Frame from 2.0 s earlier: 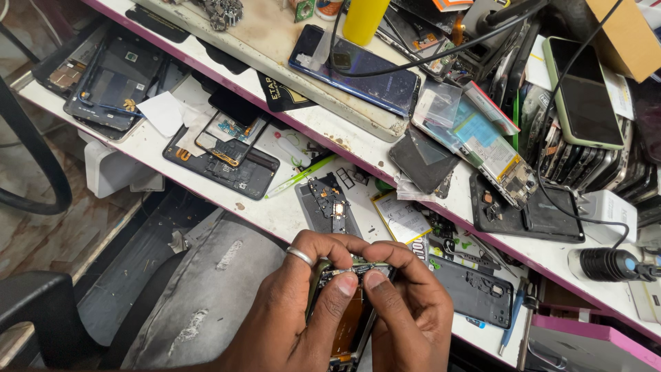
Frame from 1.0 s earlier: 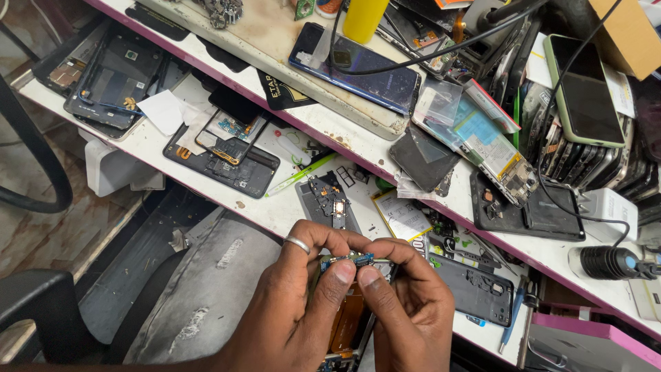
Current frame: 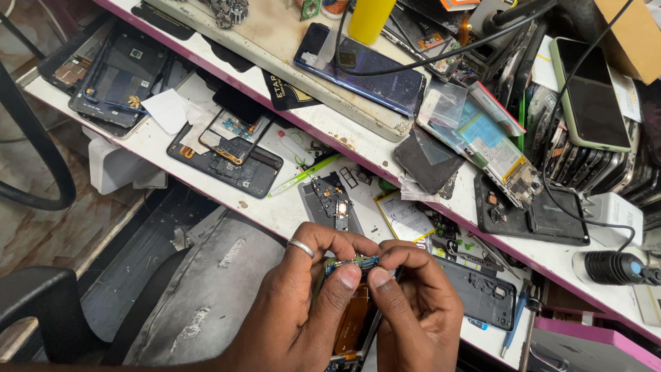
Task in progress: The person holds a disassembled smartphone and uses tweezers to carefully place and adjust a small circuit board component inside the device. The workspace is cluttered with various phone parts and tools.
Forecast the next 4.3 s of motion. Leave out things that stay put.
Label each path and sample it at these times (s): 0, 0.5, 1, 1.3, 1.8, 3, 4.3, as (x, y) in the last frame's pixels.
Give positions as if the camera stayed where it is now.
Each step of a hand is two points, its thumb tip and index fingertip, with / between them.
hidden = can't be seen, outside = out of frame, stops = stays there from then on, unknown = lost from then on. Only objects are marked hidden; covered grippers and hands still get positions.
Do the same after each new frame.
disassembled smartphone with orange flex cables: (352, 320) (352, 323) (353, 323) (354, 322) (348, 320) (338, 324) (349, 329)
small blue circuit board: (355, 262) (355, 264) (356, 266) (356, 265) (356, 260) (344, 249) (361, 255)
left hand: (350, 269)/(348, 260) (351, 269)/(348, 260) (351, 271)/(352, 265) (350, 272)/(351, 262) (347, 265)/(352, 256) (351, 255)/(364, 252) (360, 260)/(379, 258)
right hand: (377, 277)/(385, 261) (378, 276)/(391, 263) (379, 277)/(391, 263) (378, 273)/(383, 260) (378, 270)/(381, 261) (477, 270)/(480, 261) (405, 324)/(420, 307)

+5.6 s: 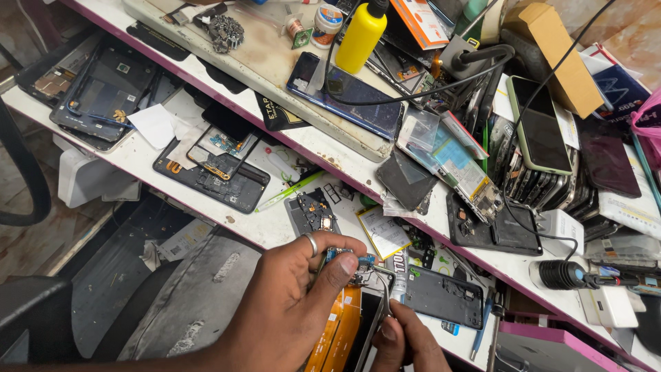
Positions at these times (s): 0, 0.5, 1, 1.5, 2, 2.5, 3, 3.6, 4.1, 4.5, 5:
disassembled smartphone with orange flex cables: (340, 329) (334, 330) (323, 335) (318, 339) (316, 339) (312, 339) (324, 333) (326, 332) (338, 330) (339, 332) (339, 336)
small blue circuit board: (351, 257) (355, 259) (352, 264) (350, 268) (346, 270) (343, 269) (345, 266) (344, 264) (345, 270) stops
curved metal tweezers: (386, 306) (399, 300) (397, 305) (395, 307) (393, 307) (396, 311) (387, 312) stops
left hand: (353, 263)/(367, 262) (360, 259)/(372, 264) (367, 270)/(372, 266) (359, 300)/(367, 274) (361, 301)/(366, 278) (360, 297)/(365, 276) (361, 287)/(365, 271) (361, 285)/(362, 271) (365, 289)/(366, 279) stops
right hand: (392, 317)/(401, 305) (408, 316)/(415, 302) (408, 312)/(411, 302) (405, 317)/(410, 306) (403, 318)/(407, 309) (407, 320)/(414, 310) (391, 327)/(396, 317) (384, 323)/(401, 314) (384, 327)/(381, 320) (379, 326)/(380, 314) (387, 324)/(391, 317)

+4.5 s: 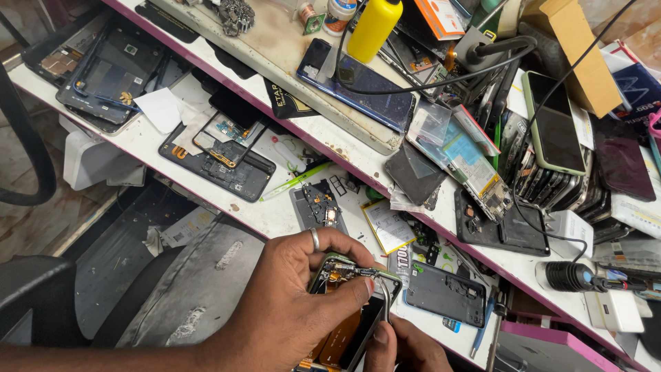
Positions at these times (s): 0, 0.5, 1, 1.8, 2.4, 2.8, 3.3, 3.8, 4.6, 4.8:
disassembled smartphone with orange flex cables: (342, 327) (341, 331) (332, 336) (330, 336) (328, 337) (333, 335) (338, 336) stops
curved metal tweezers: (386, 310) (389, 309) (398, 307) (397, 311) (400, 313) (401, 312) (403, 313) (400, 314) (402, 310) (405, 309)
left hand: (370, 288)/(372, 277) (369, 289)/(373, 275) (374, 292)/(379, 271) (376, 287)/(385, 281) (377, 290)/(382, 283) (381, 289)/(387, 280) (381, 289)/(389, 281) (380, 291)/(389, 283) (379, 294)/(386, 280) (379, 294)/(388, 278)
right hand: (381, 321)/(382, 309) (390, 320)/(393, 313) (405, 313)/(410, 312) (400, 321)/(405, 318) (400, 325)/(415, 317) (405, 325)/(416, 317) (406, 328)/(416, 312) (403, 326)/(407, 320) (408, 317)/(411, 318) (413, 313)/(420, 314)

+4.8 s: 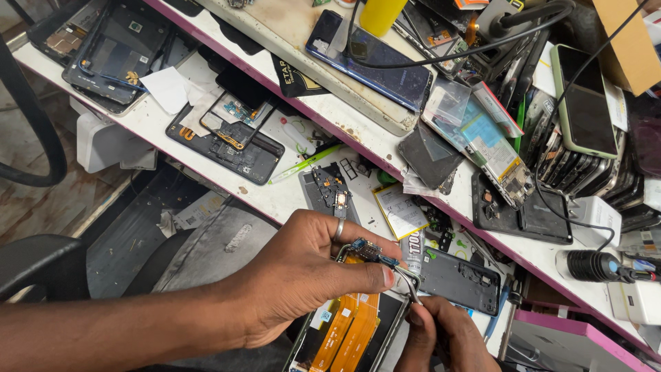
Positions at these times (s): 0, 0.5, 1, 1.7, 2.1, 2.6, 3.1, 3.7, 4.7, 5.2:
small blue circuit board: (372, 253) (369, 250) (367, 250) (369, 251) (370, 251) (371, 254) (370, 252) (369, 256) (378, 265) (378, 267)
curved metal tweezers: (415, 298) (411, 297) (414, 301) (411, 302) (411, 301) (409, 303) (411, 302) (411, 303) (428, 308) (427, 306)
left hand: (388, 280)/(398, 264) (388, 279)/(398, 266) (386, 277)/(396, 273) (387, 279)/(397, 274) (390, 279)/(399, 271) (387, 279)/(399, 274) (389, 278)/(400, 270) (390, 279)/(401, 277) (395, 292)/(407, 289) (395, 294)/(407, 288)
right hand: (424, 302)/(430, 303) (418, 300)/(423, 302) (415, 315)/(422, 316) (416, 315)/(420, 311) (414, 311)/(420, 311) (413, 312)/(422, 308) (414, 309)/(426, 301) (410, 321)/(424, 305) (438, 312)/(445, 309) (434, 310)/(440, 307)

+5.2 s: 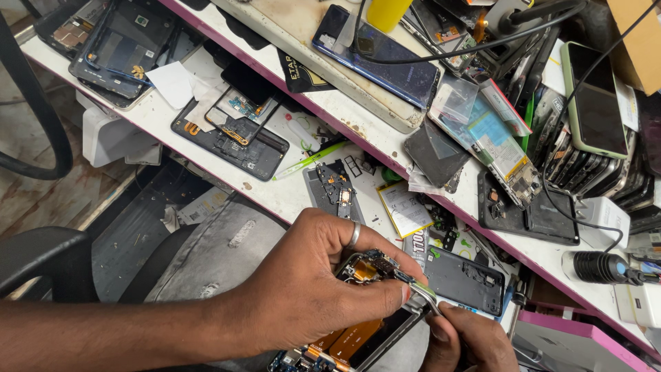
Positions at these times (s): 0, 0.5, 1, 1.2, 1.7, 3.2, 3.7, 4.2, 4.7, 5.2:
disassembled smartphone with orange flex cables: (347, 327) (346, 329) (348, 330) (348, 329) (351, 330) (352, 322) (354, 305) (356, 312) (354, 320) (352, 322)
small blue circuit board: (385, 266) (384, 265) (387, 266) (387, 265) (387, 268) (385, 263) (379, 235) (380, 244) (385, 259) (386, 262)
left hand: (403, 293)/(414, 288) (402, 295)/(414, 289) (404, 296)/(414, 290) (404, 294)/(415, 288) (406, 298)/(416, 291) (404, 293)/(414, 283) (395, 266)/(405, 254) (400, 275)/(410, 264) (404, 288)/(414, 277) (406, 292)/(415, 281)

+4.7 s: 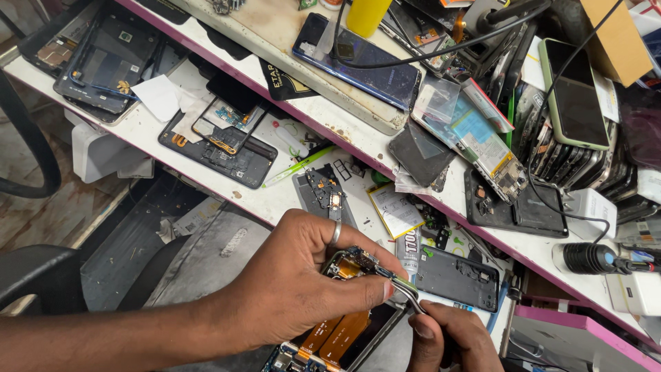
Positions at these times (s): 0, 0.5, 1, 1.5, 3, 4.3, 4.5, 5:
small blue circuit board: (368, 261) (368, 264) (368, 266) (366, 267) (392, 290) (391, 285) (390, 288) (390, 281)
curved metal tweezers: (416, 305) (417, 304) (417, 305) (418, 307) (445, 311) (425, 356) (426, 351) (424, 346)
left hand: (387, 289)/(397, 278) (388, 293)/(398, 282) (388, 294)/(397, 283) (391, 295)/(397, 288) (381, 313)/(389, 306) (380, 305)/(380, 303) (374, 304)/(367, 302) (373, 304)/(370, 300)
right hand: (421, 311)/(427, 310) (426, 313)/(433, 309) (425, 314)/(432, 306) (426, 310)/(432, 305) (407, 300)/(416, 283) (397, 297)/(415, 285) stops

